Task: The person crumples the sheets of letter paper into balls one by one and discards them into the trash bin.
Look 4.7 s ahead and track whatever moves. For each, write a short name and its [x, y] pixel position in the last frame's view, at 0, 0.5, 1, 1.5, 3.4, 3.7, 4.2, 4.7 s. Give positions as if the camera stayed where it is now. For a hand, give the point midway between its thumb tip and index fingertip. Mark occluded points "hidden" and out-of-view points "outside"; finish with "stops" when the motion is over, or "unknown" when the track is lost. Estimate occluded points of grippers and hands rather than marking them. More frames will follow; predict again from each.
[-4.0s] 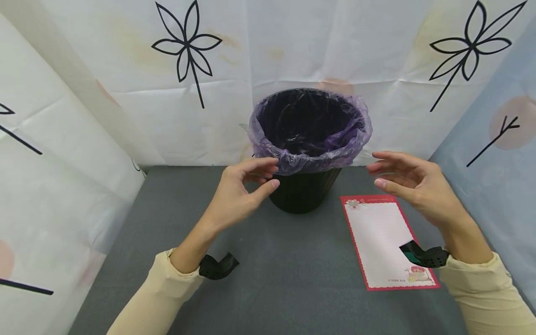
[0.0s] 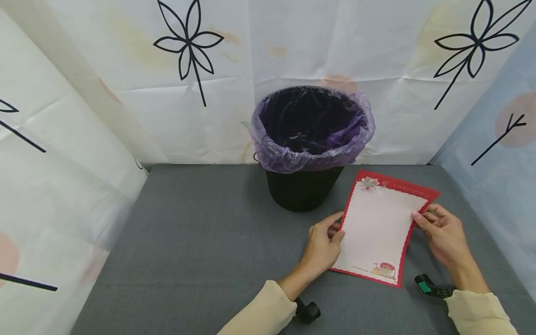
red-bordered letter paper: [379, 228] [354, 219] [330, 219] [320, 191] [316, 175] [314, 175] [313, 177] [311, 180]
left hand: [344, 223] [317, 209] [290, 203] [254, 190] [243, 179] [245, 180] [247, 179] [250, 178]
right hand: [416, 213] [407, 212] [383, 213] [387, 189] [368, 169] [356, 161] [338, 173] [340, 169]

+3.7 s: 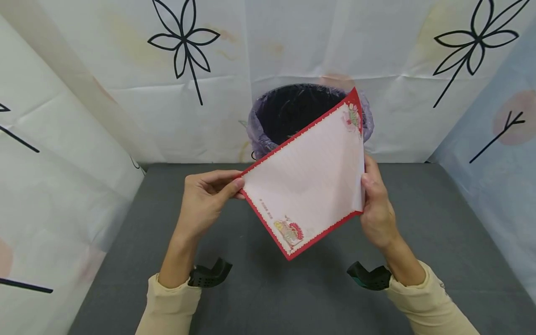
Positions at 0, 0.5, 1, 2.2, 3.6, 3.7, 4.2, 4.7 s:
left hand: [242, 180] [244, 180] [247, 179] [248, 180] [295, 177] [297, 177] [303, 181] [307, 184]
right hand: [355, 161] [336, 173] [338, 169] [337, 173] [328, 174] [328, 174] [339, 173] [332, 164]

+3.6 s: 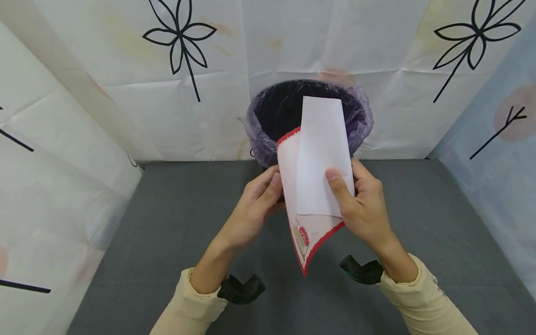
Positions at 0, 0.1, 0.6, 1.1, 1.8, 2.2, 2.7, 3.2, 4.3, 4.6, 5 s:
red-bordered letter paper: [317, 177] [317, 177] [315, 172] [314, 169] [311, 169] [309, 171] [313, 179] [317, 183] [313, 186] [315, 188] [317, 181]
left hand: [293, 174] [296, 174] [301, 178] [306, 181] [308, 185] [306, 185] [305, 190] [295, 192] [294, 185] [295, 185] [300, 181]
right hand: [327, 171] [327, 171] [338, 169] [331, 160] [322, 165] [319, 173] [327, 184] [330, 182] [339, 187] [330, 182] [326, 171]

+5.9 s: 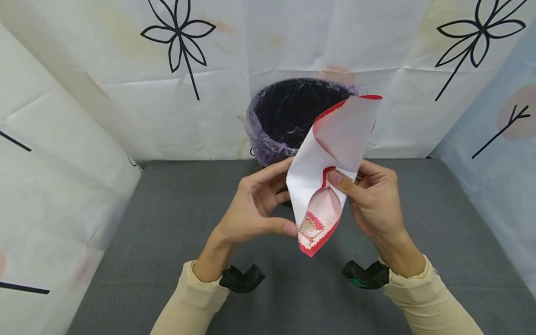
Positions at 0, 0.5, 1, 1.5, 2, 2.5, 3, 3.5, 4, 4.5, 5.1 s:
red-bordered letter paper: [326, 169] [325, 168] [318, 187] [316, 181] [313, 188] [314, 191] [307, 201] [305, 199] [310, 195] [309, 193] [309, 187]
left hand: [298, 188] [300, 186] [296, 173] [298, 171] [296, 176] [300, 181] [310, 193] [309, 194] [312, 187] [307, 195] [310, 188]
right hand: [330, 162] [330, 161] [326, 169] [324, 172] [324, 167] [322, 166] [320, 171] [316, 179] [319, 172] [322, 174] [322, 179]

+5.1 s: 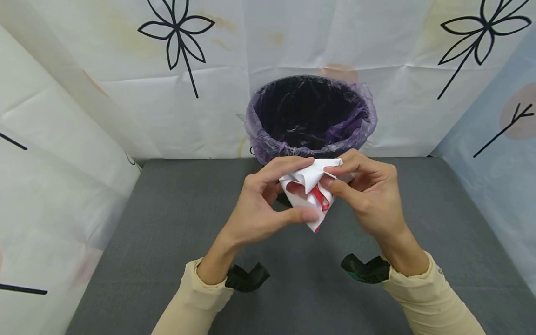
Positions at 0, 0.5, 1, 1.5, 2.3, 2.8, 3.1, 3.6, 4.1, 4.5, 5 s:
red-bordered letter paper: [312, 187] [310, 183] [308, 181] [305, 178] [305, 182] [306, 182] [311, 182] [312, 180] [312, 178] [317, 171] [314, 176]
left hand: [313, 188] [317, 192] [311, 180] [310, 178] [310, 182] [313, 186] [310, 184] [305, 176] [304, 173] [307, 169] [303, 174]
right hand: [324, 178] [325, 176] [326, 183] [321, 188] [322, 195] [321, 199] [327, 197] [323, 174] [316, 179] [324, 172] [320, 175]

